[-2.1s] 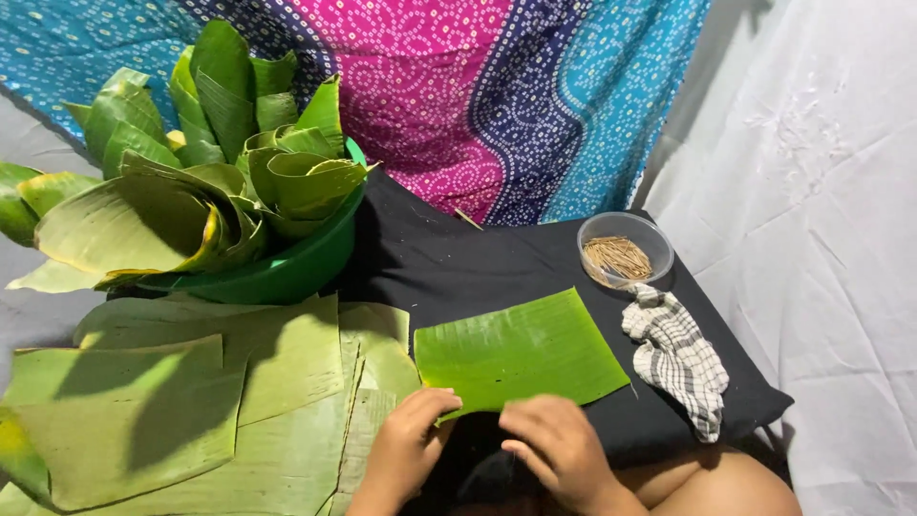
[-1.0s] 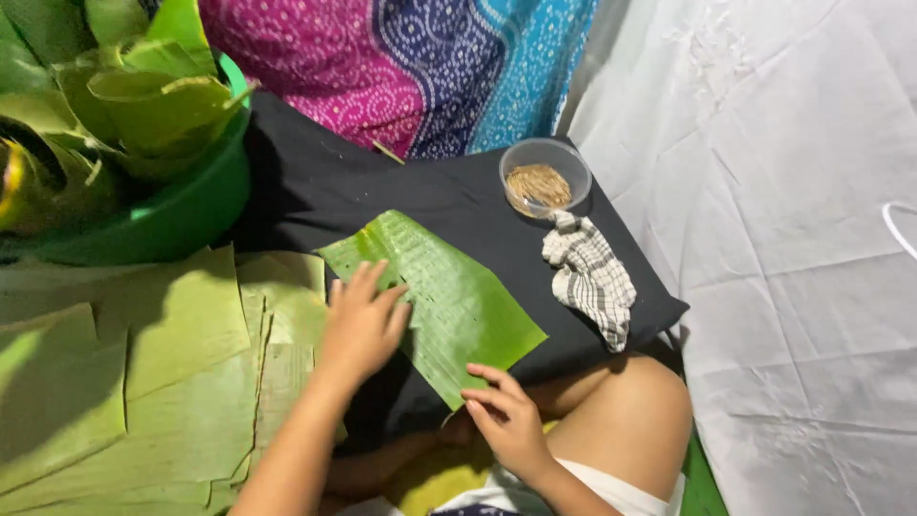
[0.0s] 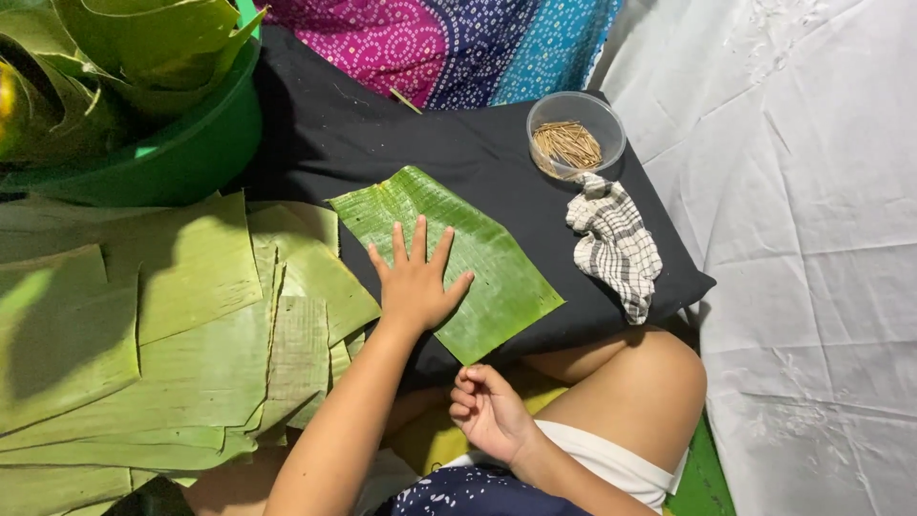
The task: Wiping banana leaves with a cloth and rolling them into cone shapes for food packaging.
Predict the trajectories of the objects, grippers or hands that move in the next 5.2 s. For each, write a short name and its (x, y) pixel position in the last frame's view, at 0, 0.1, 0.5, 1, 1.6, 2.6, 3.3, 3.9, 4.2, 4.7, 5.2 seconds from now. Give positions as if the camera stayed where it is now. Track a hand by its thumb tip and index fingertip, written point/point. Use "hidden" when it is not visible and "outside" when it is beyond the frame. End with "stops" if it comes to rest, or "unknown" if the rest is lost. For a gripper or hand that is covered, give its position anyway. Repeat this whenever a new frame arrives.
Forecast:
glossy banana leaf piece: (458, 265) (459, 266) (458, 265) (454, 251) (465, 233) (451, 273) (427, 277) (477, 297) (489, 324) (467, 311) (463, 310)
left hand: (469, 275)/(444, 229) (468, 274)/(444, 229) (470, 283)/(449, 242) (499, 353)/(507, 311) (375, 250)/(375, 220) (379, 315)/(377, 283) (361, 313)/(346, 268) (460, 362)/(415, 248) (423, 334)/(450, 278) (425, 327)/(441, 349) (428, 307)/(477, 347)
right hand: (470, 374)/(467, 374) (478, 375)/(484, 375) (642, 337)/(647, 343) (586, 340)/(596, 333) (567, 287)/(584, 275) (479, 284)/(482, 243) (543, 237)/(520, 236) (485, 340)/(480, 311) (491, 369)/(472, 350) (492, 366)/(463, 339) (488, 372)/(463, 331)

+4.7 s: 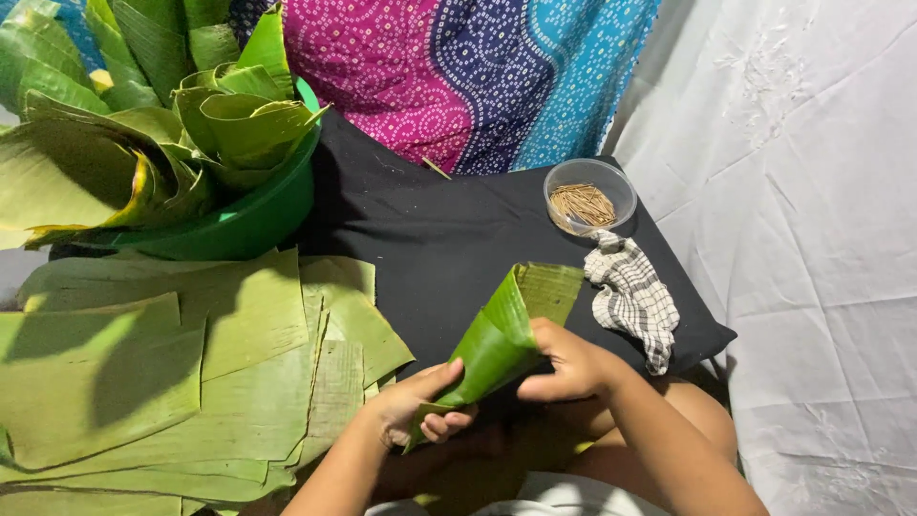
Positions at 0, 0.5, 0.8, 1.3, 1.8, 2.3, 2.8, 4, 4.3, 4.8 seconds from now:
glossy banana leaf piece: (497, 344) (493, 344) (489, 340) (496, 331) (506, 322) (465, 175) (519, 179) (518, 175) (508, 181) (516, 184)
left hand: (458, 360)/(473, 382) (461, 342)/(506, 379) (446, 328)/(490, 341) (478, 394)/(449, 335) (464, 343)/(477, 368) (464, 221)/(488, 220) (526, 223)/(529, 215) (526, 224)/(537, 217) (517, 224)/(528, 218) (525, 226)/(534, 219)
right hand: (522, 393)/(495, 369) (519, 400)/(494, 362) (499, 378)/(484, 357) (497, 374)/(488, 348) (552, 311)/(516, 307) (604, 204)/(598, 197) (563, 237)/(566, 235) (562, 201)/(559, 195) (580, 212)/(574, 202) (561, 232)/(559, 232)

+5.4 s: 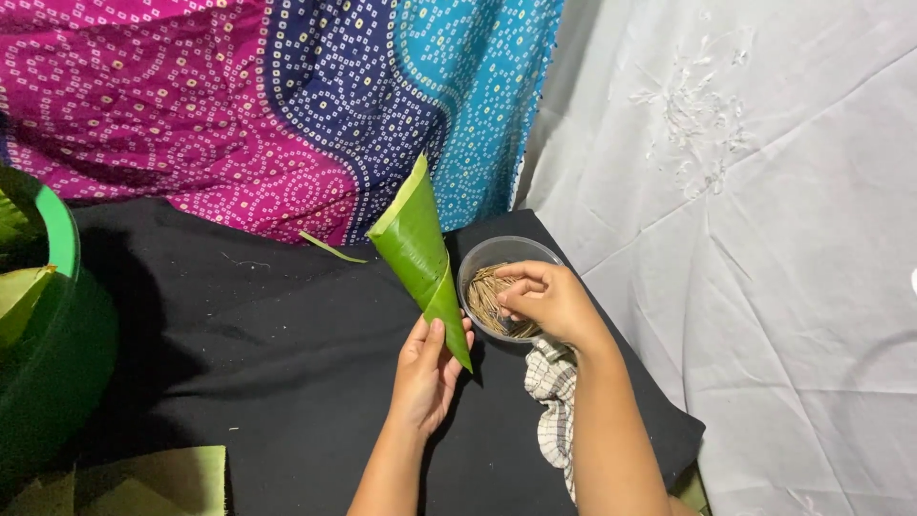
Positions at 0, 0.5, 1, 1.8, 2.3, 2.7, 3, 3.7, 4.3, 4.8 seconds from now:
small wooden toothpick: hidden (476, 282) (460, 300) (457, 306) (458, 304) (463, 303) (462, 302) (458, 306) stops
right hand: (506, 301)/(497, 278) (484, 285)/(485, 272) (469, 296)/(472, 291) (467, 306)/(467, 304) (468, 305)/(469, 302) (471, 301)/(469, 298) (473, 297)/(468, 297) (469, 304)/(467, 300) (468, 297)/(468, 302) (460, 306)/(462, 308)

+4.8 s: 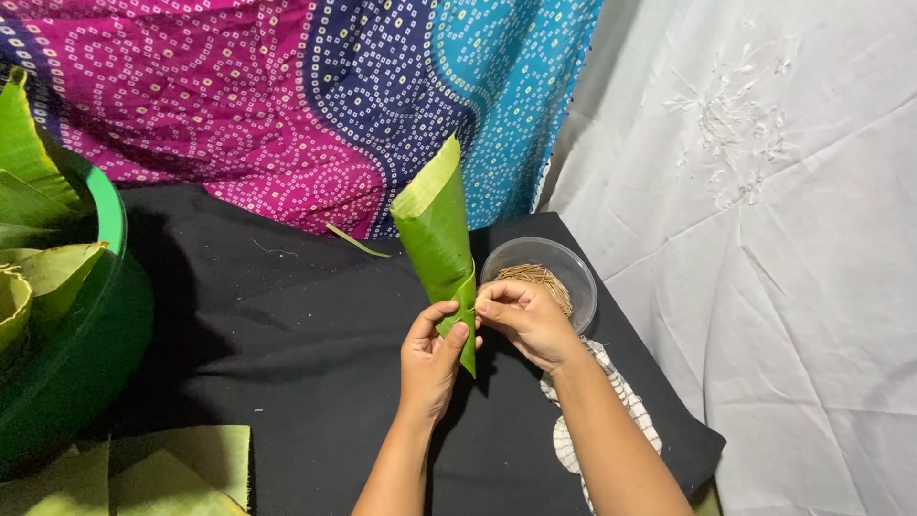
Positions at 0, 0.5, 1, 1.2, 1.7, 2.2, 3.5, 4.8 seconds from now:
glossy banana leaf piece: (440, 249) (452, 252) (482, 245) (501, 220) (435, 242) (508, 267) outside (389, 468)
left hand: (466, 323)/(457, 305) (453, 330)/(437, 286) (424, 317)/(481, 311) (481, 349)/(437, 300) (439, 337)/(446, 296) (441, 346)/(469, 313) (341, 459)/(346, 377) outside/(200, 486)
right hand: (477, 305)/(478, 307) (503, 289)/(498, 261) (482, 319)/(488, 259) (485, 306)/(519, 246) (508, 297)/(495, 258) (480, 324)/(526, 246) (451, 493)/(374, 447) (444, 400)/(444, 366)

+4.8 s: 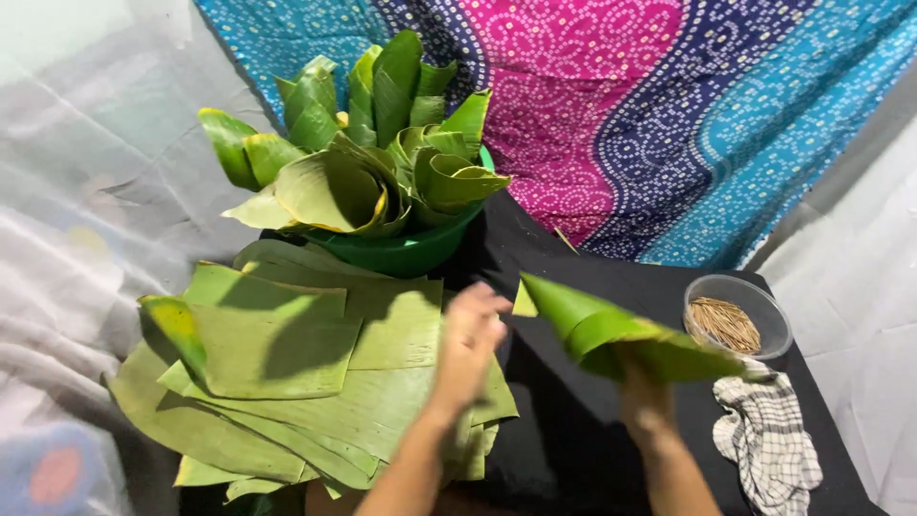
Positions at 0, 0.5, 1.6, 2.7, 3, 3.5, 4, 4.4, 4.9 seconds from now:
glossy banana leaf piece: (616, 337) (505, 147) (335, 132) (222, 130) stops
long rectangular banana leaf sheet: (380, 404) (380, 404) (380, 404) (380, 404) (380, 404) (380, 404) (380, 404) (380, 404) (405, 361)
green plastic basin of leaf cones: (398, 222) (398, 222) (398, 222) (384, 215) (383, 209) (394, 204) (400, 217) stops
pale banana leaf sheet: (390, 322) (390, 322) (390, 322) (390, 322) (390, 322) (390, 322) (399, 331) (398, 317) (356, 285)
left hand: (500, 332)/(506, 308) (311, 181)/(282, 174) (306, 158)/(305, 168) (287, 222)/(283, 222) (309, 236)/(315, 245) (300, 236)/(301, 227) (370, 325)/(346, 292) (384, 364)/(374, 322) (350, 349)/(375, 322)
right hand: (622, 351)/(623, 334) (504, 168)/(489, 165) (454, 206)/(444, 189) (423, 252)/(431, 245) (469, 194)/(486, 204) (433, 226)/(447, 224) (465, 312)/(467, 291) (447, 340)/(458, 302) (452, 326)/(450, 314)

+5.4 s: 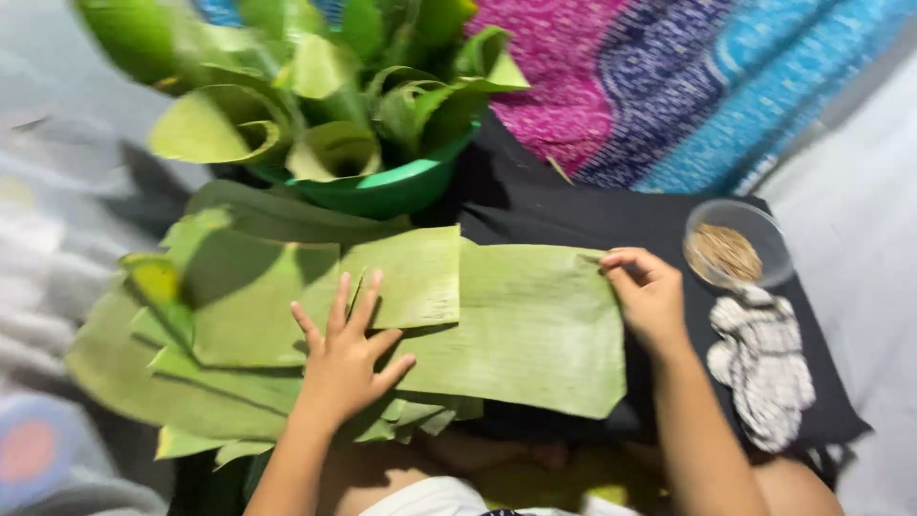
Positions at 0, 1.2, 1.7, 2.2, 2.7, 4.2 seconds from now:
long rectangular banana leaf sheet: (509, 324) (773, 380) (773, 380) (771, 383) (697, 405) (681, 369)
checkered white cloth: (762, 365) (547, 355) (656, 367) (793, 368) (831, 452) (574, 322)
left hand: (413, 360)/(397, 337) (482, 396)/(479, 349) (483, 404)/(477, 348) (502, 390)/(509, 376) (484, 304)/(483, 300) (483, 396)/(477, 330)
right hand: (608, 275)/(605, 269) (553, 356)/(573, 327) (608, 357)/(623, 317) (766, 380)/(758, 332) (819, 357)/(815, 341) (580, 355)/(600, 323)

